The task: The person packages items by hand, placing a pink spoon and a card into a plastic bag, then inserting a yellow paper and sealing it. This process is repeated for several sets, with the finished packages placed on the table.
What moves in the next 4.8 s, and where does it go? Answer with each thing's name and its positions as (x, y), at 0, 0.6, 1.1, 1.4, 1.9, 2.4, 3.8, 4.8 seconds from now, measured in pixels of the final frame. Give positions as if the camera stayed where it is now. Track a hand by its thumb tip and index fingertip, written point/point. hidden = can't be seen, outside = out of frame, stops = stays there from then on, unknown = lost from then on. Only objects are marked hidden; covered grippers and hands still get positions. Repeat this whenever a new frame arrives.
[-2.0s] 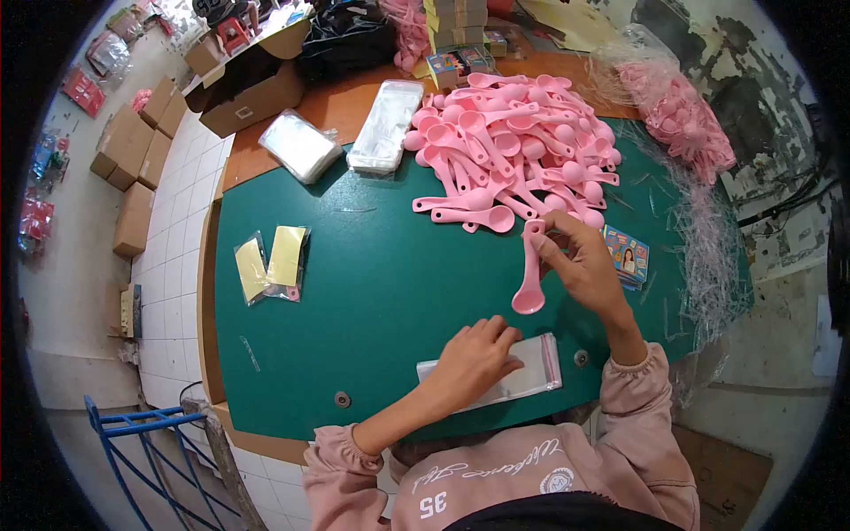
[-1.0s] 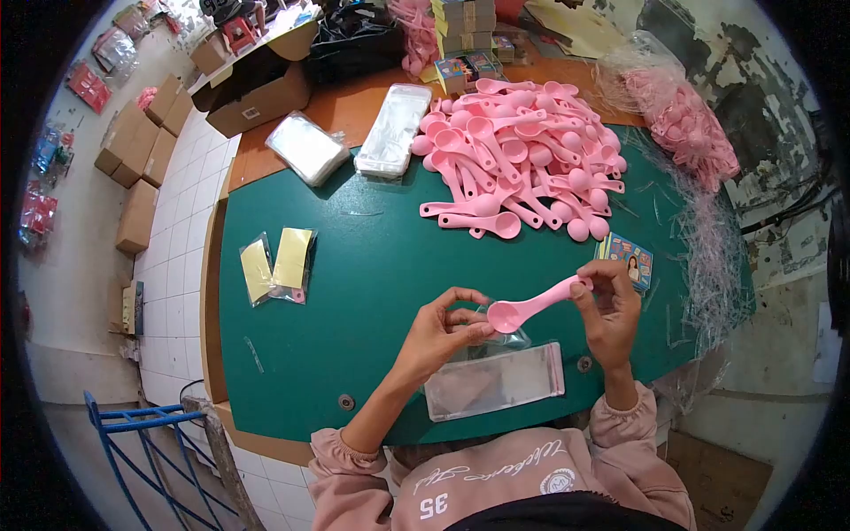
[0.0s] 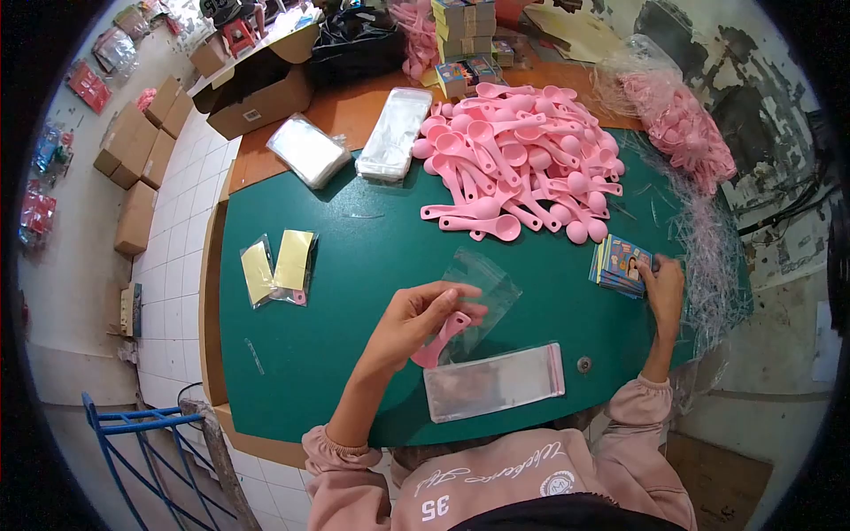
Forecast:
pink plastic spoon: (440, 340) (450, 338) (468, 349) (472, 350) (474, 331) hidden (488, 311) (488, 318)
clear plastic bag: (467, 305) (476, 312) (484, 336) (484, 335) (485, 321) (463, 301) (466, 295) (462, 287)
picture card with yellow back: (626, 262) (560, 260) (507, 327) (486, 327) (472, 315) (458, 283) stops
left hand: (459, 293)/(478, 293) (475, 296)/(489, 302) (491, 321)/(497, 314) (495, 326)/(503, 289) (443, 341)/(452, 291) (448, 341)/(420, 305) (458, 333)/(475, 326) (455, 331)/(445, 319)
right hand: (646, 259)/(657, 248) (591, 248)/(599, 240) (523, 312)/(528, 297) (514, 319)/(516, 301) (510, 313)/(504, 300) (491, 357)/(471, 316) (521, 332)/(515, 297) (493, 308)/(502, 305)

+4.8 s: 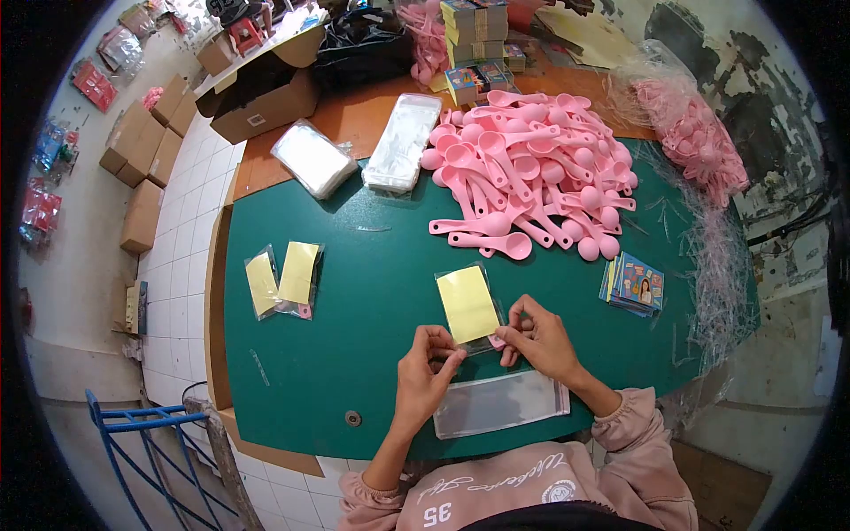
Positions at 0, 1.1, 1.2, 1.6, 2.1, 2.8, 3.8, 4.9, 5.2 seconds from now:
pink plastic spoon: (495, 339) (340, 305) stops
clear plastic bag: (470, 308) (322, 280) stops
picture card with yellow back: (467, 303) (319, 275) stops
pink plastic spoon: (491, 243) (569, 285) (577, 297) (581, 323) (574, 325) (528, 351) (451, 346) (472, 369) (471, 366)
clear plastic bag: hidden (510, 398) (510, 398) (510, 398) (506, 373) (514, 365) (476, 319) (494, 357) (494, 352)
picture card with yellow back: (640, 283) (640, 283) (640, 283) (640, 283) (640, 283) (640, 283) (662, 292) (510, 358) (497, 352)
left hand: (462, 351)/(451, 338) (521, 382)/(523, 364) (524, 378)/(526, 361) (519, 377)/(522, 369) (509, 350)/(500, 315) (508, 344)/(513, 333) (467, 293)/(483, 299) (505, 334)/(513, 310) (495, 334)/(494, 288)
right hand: (501, 328)/(510, 325) (579, 264)/(568, 251) (594, 275)/(581, 267) (601, 295)/(593, 285) (607, 306)/(608, 297) (548, 324)/(556, 304) (681, 280)/(689, 269) (519, 340)/(526, 318) (517, 346)/(515, 329)

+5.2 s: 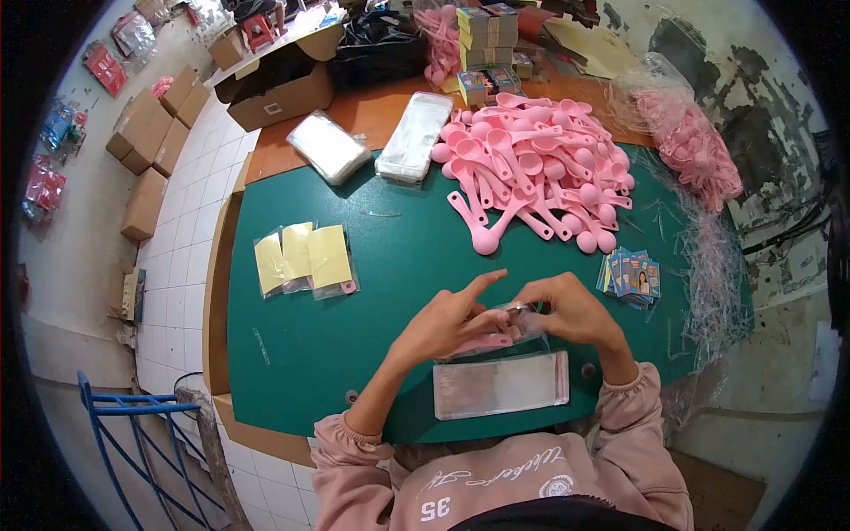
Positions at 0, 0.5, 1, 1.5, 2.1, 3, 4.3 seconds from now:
pink plastic spoon: (475, 345) (495, 306) (482, 299) (480, 307) (467, 308) (476, 301) (422, 288)
clear plastic bag: (498, 331) (498, 297) (456, 284) (457, 285) (449, 288) (458, 274) (399, 261)
picture card with yellow back: (505, 319) (487, 292) (451, 274) (453, 278) (447, 272) (455, 252) (402, 243)
left hand: (500, 313)/(499, 270) (451, 306)/(453, 259) (456, 336)/(429, 295) (458, 336)/(431, 289) (447, 324)/(458, 317) (447, 324)/(442, 314) (395, 297)/(384, 265)
right hand: (520, 325)/(518, 309) (523, 292)/(522, 279) (486, 349)/(482, 330) (475, 358)/(473, 347) (651, 236)/(652, 208) (487, 313)/(487, 303) (504, 279)/(499, 258)

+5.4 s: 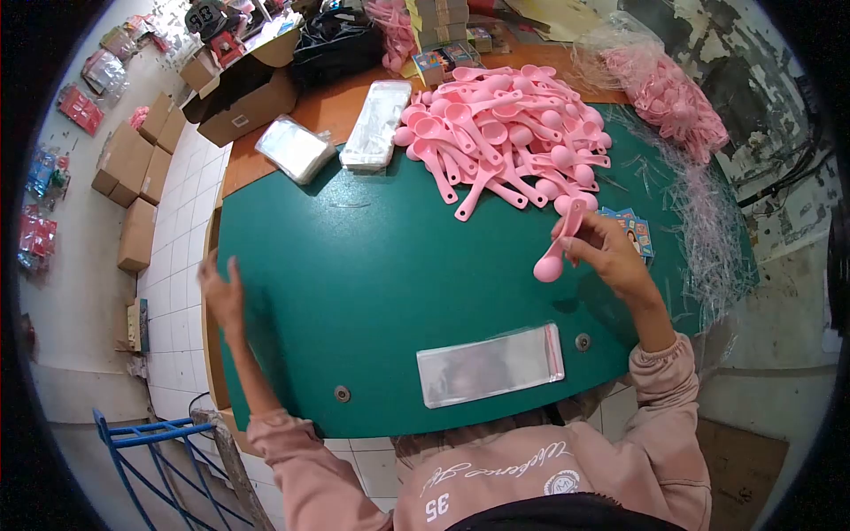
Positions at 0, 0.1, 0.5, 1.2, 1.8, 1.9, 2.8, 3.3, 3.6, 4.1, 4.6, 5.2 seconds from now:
pink plastic spoon: (560, 242) (555, 249) (511, 229) (512, 237) (487, 269) (488, 268) (420, 303) (424, 305) (424, 307) (419, 311) (420, 317) (437, 324)
clear plastic bag: (490, 365) (490, 365) (492, 365) (443, 302) (455, 305) (459, 301) (446, 280) (445, 295) (450, 296) (446, 299) (451, 304) (451, 312)
picture card with yellow back: (639, 236) (639, 236) (639, 236) (639, 236) (639, 236) (639, 236) (632, 234) (506, 245) (511, 234) (490, 268) (482, 278) (453, 302)
left hand: (230, 260)/(215, 252) (327, 262)/(323, 251) (511, 346)/(512, 328) (451, 260)/(444, 243) (470, 268)/(476, 248) (463, 278)/(470, 272) (441, 251)/(454, 261) (453, 258)/(460, 264) (456, 263)/(461, 270) (456, 267)/(455, 273) (460, 275)/(460, 270) (459, 285)/(450, 253)
right hand: (561, 243)/(554, 235) (562, 243)/(552, 239) (543, 197)/(514, 204) (533, 220)/(544, 207) (498, 249)/(514, 227) (500, 247)/(517, 223) (631, 228)/(645, 218) (491, 241)/(497, 231) (496, 236)/(501, 229) (500, 259)/(493, 242) (505, 255)/(499, 244) (480, 293)/(486, 282)

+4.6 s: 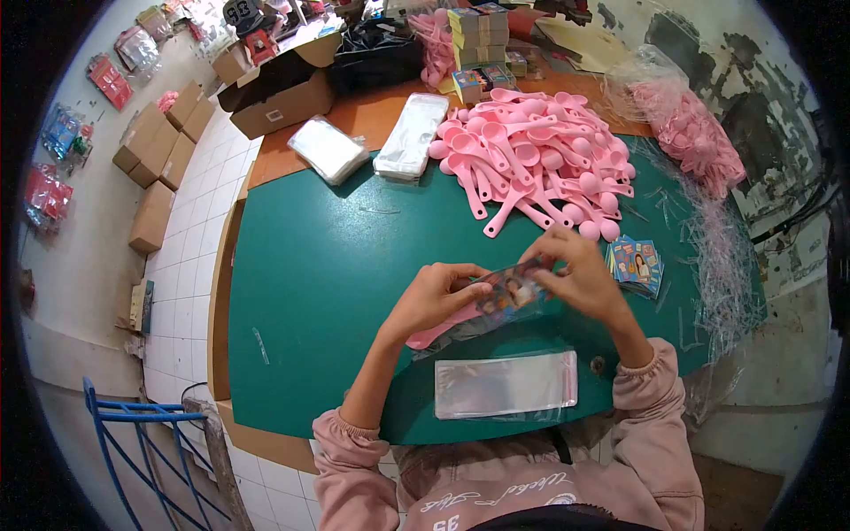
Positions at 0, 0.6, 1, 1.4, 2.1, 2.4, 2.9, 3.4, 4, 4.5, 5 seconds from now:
pink plastic spoon: (442, 327) (459, 335) (472, 305) (480, 282) (479, 266) (469, 269) (461, 273) (466, 278) (471, 276) (474, 274) (483, 276)
clear plastic bag: (475, 316) (475, 324) (481, 293) (465, 262) (466, 251) (463, 257) (461, 267) (465, 255) (471, 263) (471, 259) (479, 249)
picture card with yellow back: (510, 292) (477, 315) (471, 285) (461, 249) (463, 234) (462, 235) (460, 238) (463, 243) (465, 246) (468, 240) (477, 240)
left hand: (487, 288)/(486, 284) (486, 298)/(478, 266) (447, 297)/(454, 262) (456, 281)/(442, 256) (470, 306)/(444, 256) (474, 304)/(441, 249) (456, 300)/(443, 263) (451, 284)/(437, 258) (464, 305)/(486, 286) (454, 295)/(477, 292) (458, 298)/(462, 285)
right hand: (534, 271)/(529, 260) (505, 307)/(511, 297) (518, 285)/(515, 279) (494, 291)/(486, 252) (482, 260)/(488, 230) (477, 266)/(484, 235) (488, 273)/(490, 248) (471, 323)/(471, 307) (612, 219)/(613, 211) (502, 300)/(502, 279) (507, 298)/(510, 287)

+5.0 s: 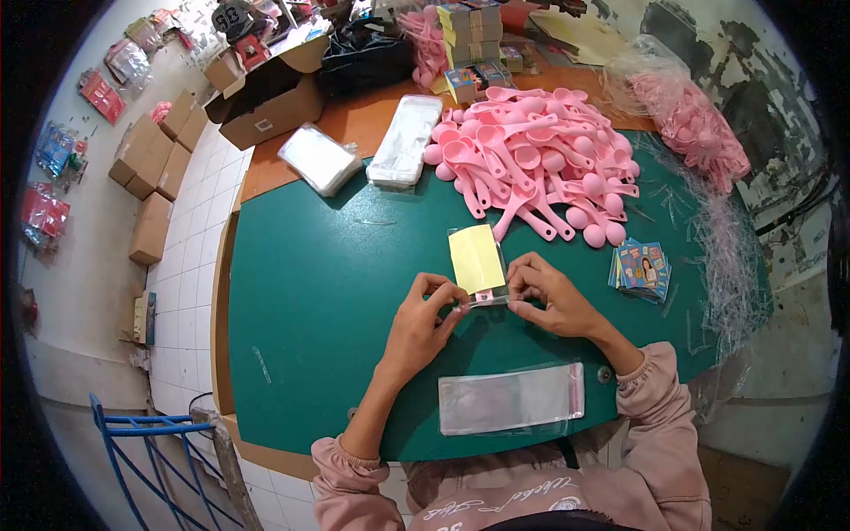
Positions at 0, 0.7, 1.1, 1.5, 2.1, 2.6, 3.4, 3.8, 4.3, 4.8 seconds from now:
pink plastic spoon: (483, 293) (485, 291) (481, 291) (380, 295) (305, 293) stops
clear plastic bag: (478, 265) (476, 262) (473, 260) (376, 265) (292, 277) stops
picture card with yellow back: (475, 258) (474, 254) (471, 253) (375, 259) (287, 273) stops
pink plastic spoon: hidden hidden hidden hidden (602, 232) (546, 265) (513, 304) (465, 334) (453, 331) (461, 331)
clear plastic bag: (511, 398) (511, 398) (511, 398) (511, 398) (514, 401) (489, 335) (493, 323) (478, 310) (474, 304) (475, 319)
picture card with yellow back: (644, 268) (644, 268) (644, 268) (644, 268) (644, 268) (644, 268) (644, 268) (644, 268) (652, 263) (539, 275)
left hand: (459, 313)/(462, 300) (463, 296)/(455, 297) (462, 294)/(457, 283) (358, 292)/(358, 265) (532, 380)/(531, 364) (493, 305)/(485, 290) (496, 298)/(499, 280) (481, 286)/(501, 296) (468, 277)/(489, 283) (487, 283)/(501, 289)
right hand: (510, 313)/(513, 300) (505, 278)/(516, 279) (502, 283)/(502, 272) (545, 235)/(552, 212) (610, 202)/(615, 197) (570, 240)/(578, 229) (528, 272)/(542, 249) (526, 328)/(497, 297) (667, 251)/(678, 247) (562, 264)/(567, 257)

